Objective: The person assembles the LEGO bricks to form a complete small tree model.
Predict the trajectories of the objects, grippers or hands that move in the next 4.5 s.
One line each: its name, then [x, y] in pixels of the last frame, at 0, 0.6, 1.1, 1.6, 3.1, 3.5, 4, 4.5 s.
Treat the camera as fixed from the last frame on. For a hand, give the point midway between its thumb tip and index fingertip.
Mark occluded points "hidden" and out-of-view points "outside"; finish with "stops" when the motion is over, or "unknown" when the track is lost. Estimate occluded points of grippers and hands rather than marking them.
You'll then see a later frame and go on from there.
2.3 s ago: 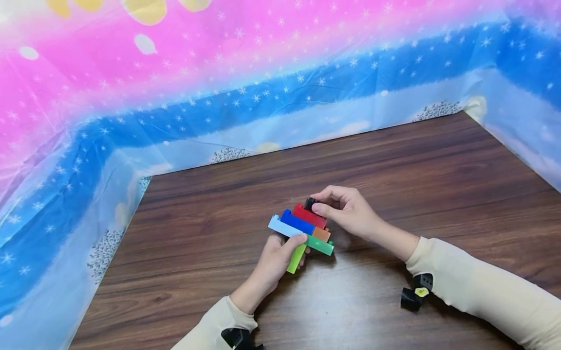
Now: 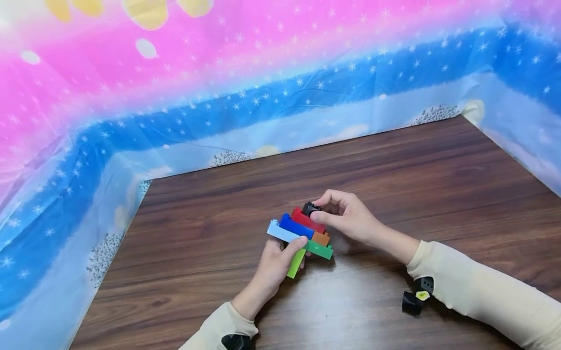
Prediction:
multicolored LEGO tree model: [301, 237] [295, 229] [303, 225] [314, 221] [318, 220] stops
small black LEGO brick: [309, 209] [301, 199] [302, 195] [308, 195] [311, 192] [313, 191] [315, 192] [314, 196]
left hand: [300, 233] [290, 224] [285, 215] [286, 221] [283, 223] stops
right hand: [307, 212] [303, 203] [316, 214] [324, 209] [332, 212] stops

